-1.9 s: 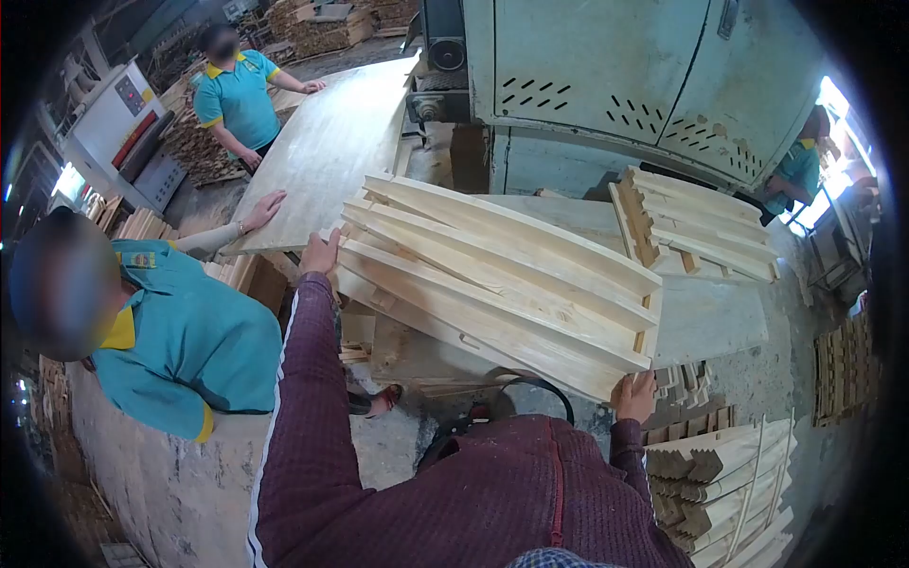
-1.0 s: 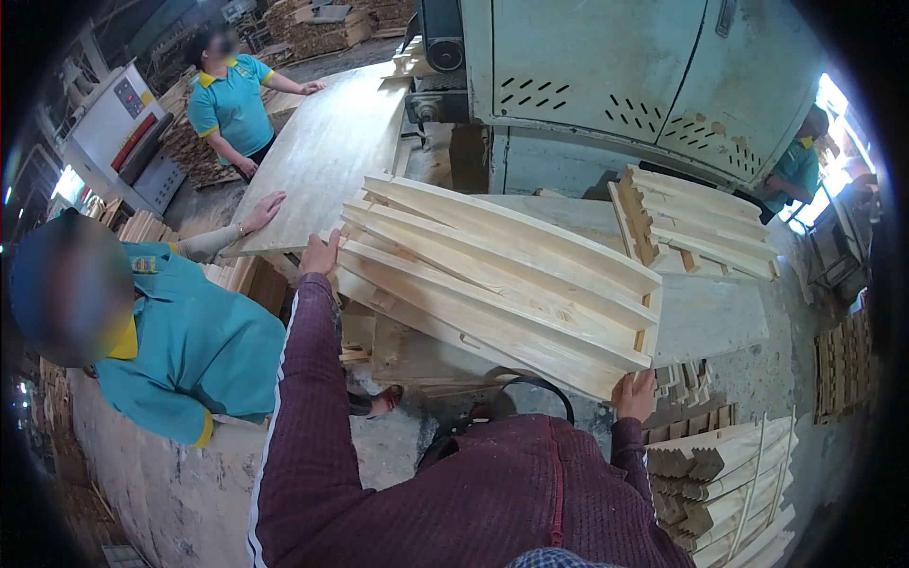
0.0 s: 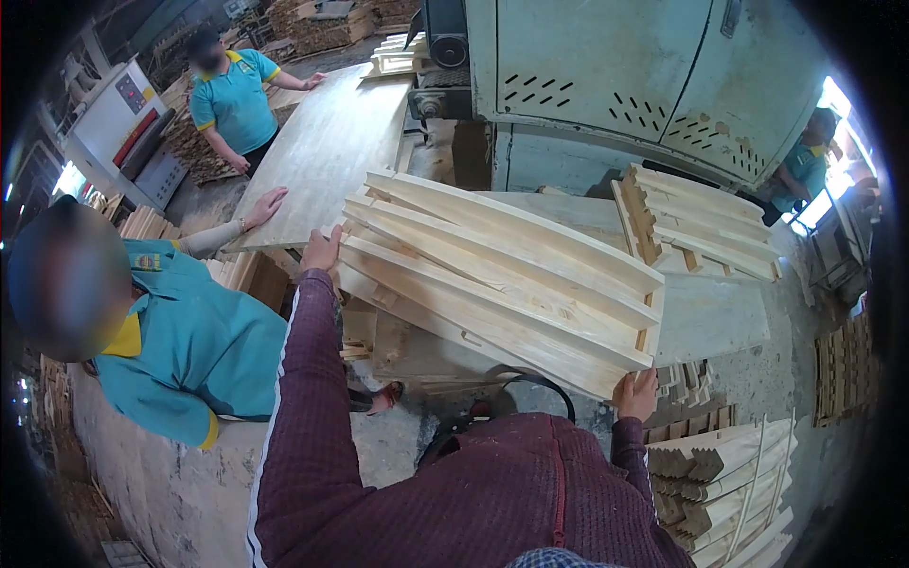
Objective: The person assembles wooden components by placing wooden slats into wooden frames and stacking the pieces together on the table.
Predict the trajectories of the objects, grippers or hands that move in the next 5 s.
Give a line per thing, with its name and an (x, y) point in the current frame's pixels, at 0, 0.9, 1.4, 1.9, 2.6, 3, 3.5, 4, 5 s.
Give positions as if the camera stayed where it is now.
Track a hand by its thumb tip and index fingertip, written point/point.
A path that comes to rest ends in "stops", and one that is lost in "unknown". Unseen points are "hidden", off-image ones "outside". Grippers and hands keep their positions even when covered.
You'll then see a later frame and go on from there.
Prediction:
wooden frame loaded with slats: (500, 281) (472, 261) (461, 255) (461, 251) (463, 255) (482, 264) (574, 290) (588, 296) (557, 289)
left hand: (339, 227)/(319, 235) (338, 230)/(316, 235) (334, 227)/(317, 236) (334, 227)/(316, 234) (336, 228)/(317, 237) (341, 229)/(324, 241) (403, 255)/(375, 265) (436, 279)/(405, 287) (426, 278)/(416, 267)
right hand: (629, 375)/(654, 363) (628, 370)/(649, 366) (632, 377)/(654, 365) (637, 377)/(657, 369) (633, 376)/(659, 368) (635, 376)/(651, 374) (679, 372)/(698, 360) (700, 363)/(718, 348) (643, 370)/(638, 371)

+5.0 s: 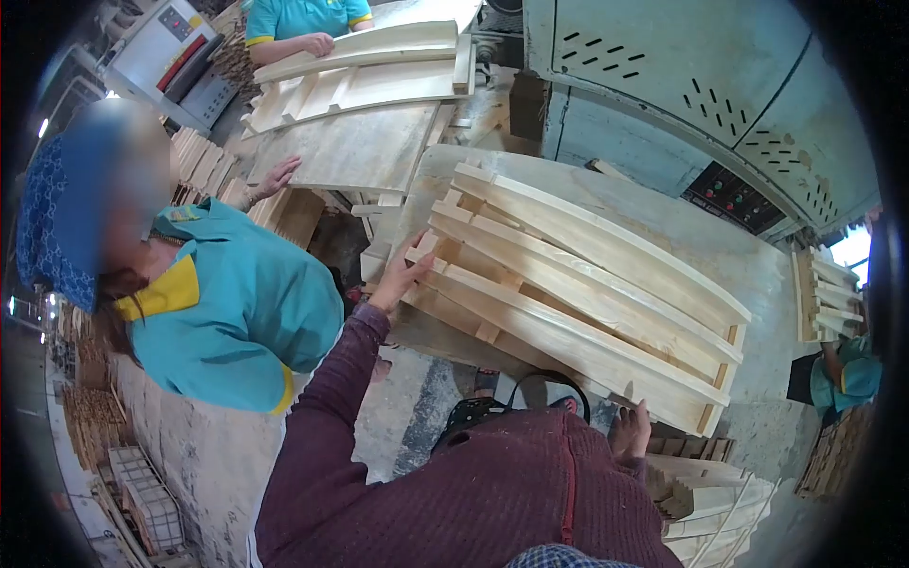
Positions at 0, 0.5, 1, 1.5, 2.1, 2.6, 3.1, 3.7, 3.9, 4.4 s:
wooden frame loaded with slats: (575, 295) (654, 288) (746, 259) (762, 255) stops
wooden frame board with crossbars: (362, 85) (362, 85) (362, 85) (362, 85) (362, 85) (503, 283) (613, 316) (593, 319) stops
left hand: (431, 256)/(427, 237) (564, 283)/(539, 260) (729, 262)/(706, 237) unknown
right hand: (644, 404)/(640, 399) (721, 373)/(714, 374) (775, 310)/(767, 316) (749, 321)/(761, 323) (568, 366)/(604, 339) (595, 399)/(615, 365) (697, 452)/(725, 458) (686, 434)/(701, 428) (597, 472)/(597, 458) outside

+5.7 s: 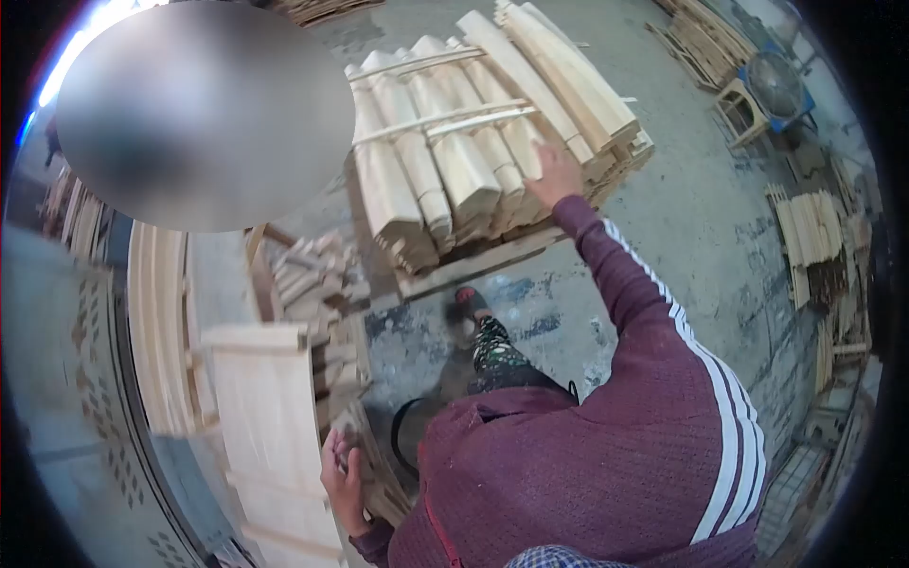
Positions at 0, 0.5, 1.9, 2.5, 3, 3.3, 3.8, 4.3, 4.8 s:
tapered wooden slats: (568, 78) (556, 37) (202, 393) (254, 526) (290, 473) (300, 463) (310, 457) (292, 401) (292, 401)
tapered wooden slats: hidden hidden hidden hidden hidden hidden hidden (566, 67) (559, 39)
left hand: (354, 451)/(334, 431) (387, 273)/(371, 261) (177, 494)/(174, 465) outside outside outside outside (281, 551)/(270, 561) (354, 238)/(335, 233)
right hand: (528, 181)/(535, 144) (579, 93)/(582, 57) (305, 498)/(278, 509) (264, 526)/(245, 524) (283, 447)/(262, 445) (284, 426)/(260, 428) (286, 418)/(266, 412) (436, 164)/(423, 115) (572, 89)/(572, 58)

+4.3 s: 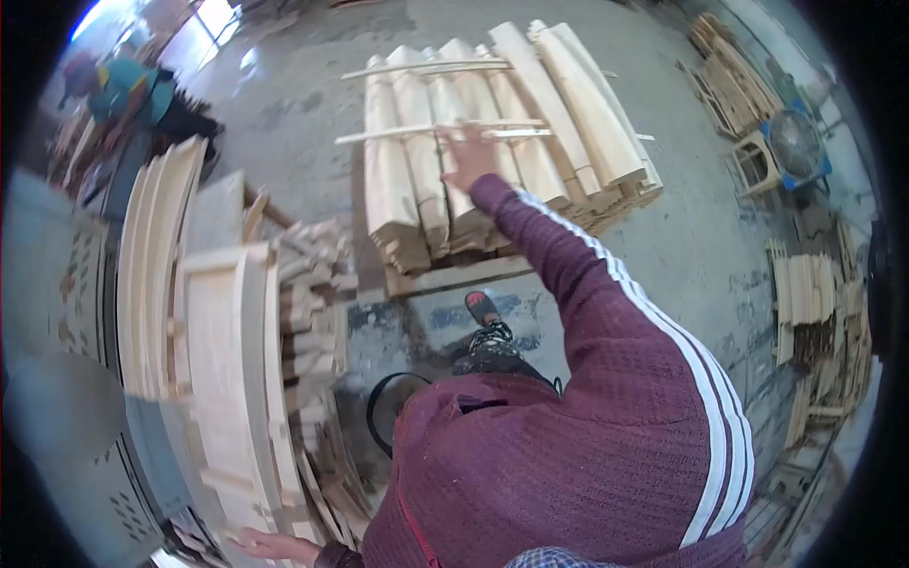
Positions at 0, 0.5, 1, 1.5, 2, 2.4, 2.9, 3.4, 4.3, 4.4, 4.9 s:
tapered wooden slats: (589, 102) (588, 68) (601, 84) (465, 41) (167, 396) (184, 461) (208, 434) (223, 416) (250, 293) stops
tapered wooden slats: hidden hidden hidden hidden hidden hidden hidden hidden (584, 86) (584, 87) (615, 102)
left hand: (240, 531)/(227, 539) (351, 242)/(333, 234) (494, 144)/(479, 140) (405, 99)/(392, 96) (166, 484)/(161, 454) outside (242, 565)/(251, 563) (254, 551)/(265, 552) (267, 324)/(237, 321) (279, 296)/(250, 290) (343, 242)/(325, 231)
right hand: (443, 177)/(438, 126) (591, 120)/(597, 89) (641, 119)/(620, 114) (542, 91)/(518, 60) (211, 395)/(194, 389) (194, 439)/(181, 437) (216, 410)/(200, 408) (223, 401)/(209, 397) (594, 137)/(604, 111) (591, 135)/(600, 107) (637, 100)/(620, 94)

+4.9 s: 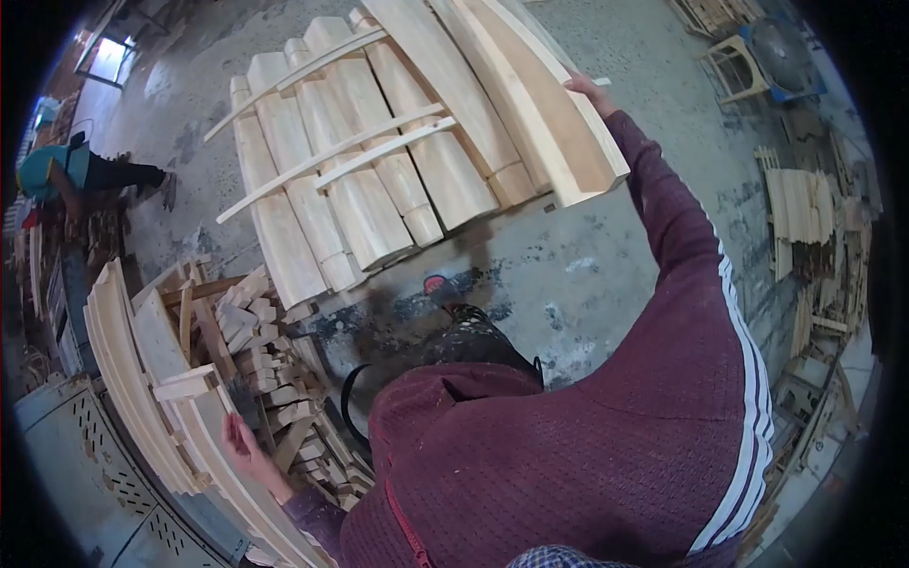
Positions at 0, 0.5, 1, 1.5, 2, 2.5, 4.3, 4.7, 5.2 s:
wooden frame board with crossbars: (220, 461) (220, 461) (220, 461) (220, 461) (220, 461) (220, 461) (210, 476) (170, 431) (163, 424)
tapered wooden slats: (533, 85) (455, 147) (279, 260) (246, 490) (234, 523) (234, 498) (138, 460) stops
left hand: (242, 427)/(227, 416) (309, 251)/(300, 221) (186, 375)/(192, 344) (242, 551)/(237, 543) outside outside (293, 567)/(290, 557) (223, 504)/(208, 508) (241, 504)/(239, 511)
right hand: (569, 79)/(541, 65) (522, 120)/(481, 132) (390, 72)/(365, 83) (242, 506)/(231, 515) (219, 522)/(208, 524) (210, 484)/(198, 481) (173, 433)/(177, 402) (130, 385)/(141, 359) (231, 465)/(206, 453)

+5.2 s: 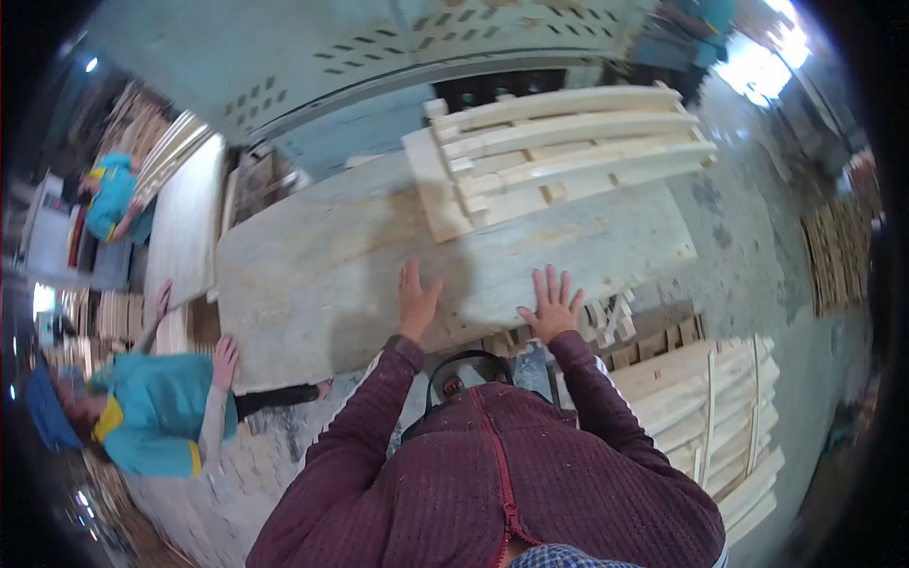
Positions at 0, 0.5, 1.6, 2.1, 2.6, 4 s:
wooden frame board with crossbars: (173, 153) (173, 153) (173, 153) (173, 153) (173, 153) (259, 332)
left hand: (439, 282)/(415, 257) (311, 366)/(286, 355) (329, 363)/(305, 347) (324, 370)/(307, 355) (323, 367)/(308, 351) (346, 351)/(323, 314)

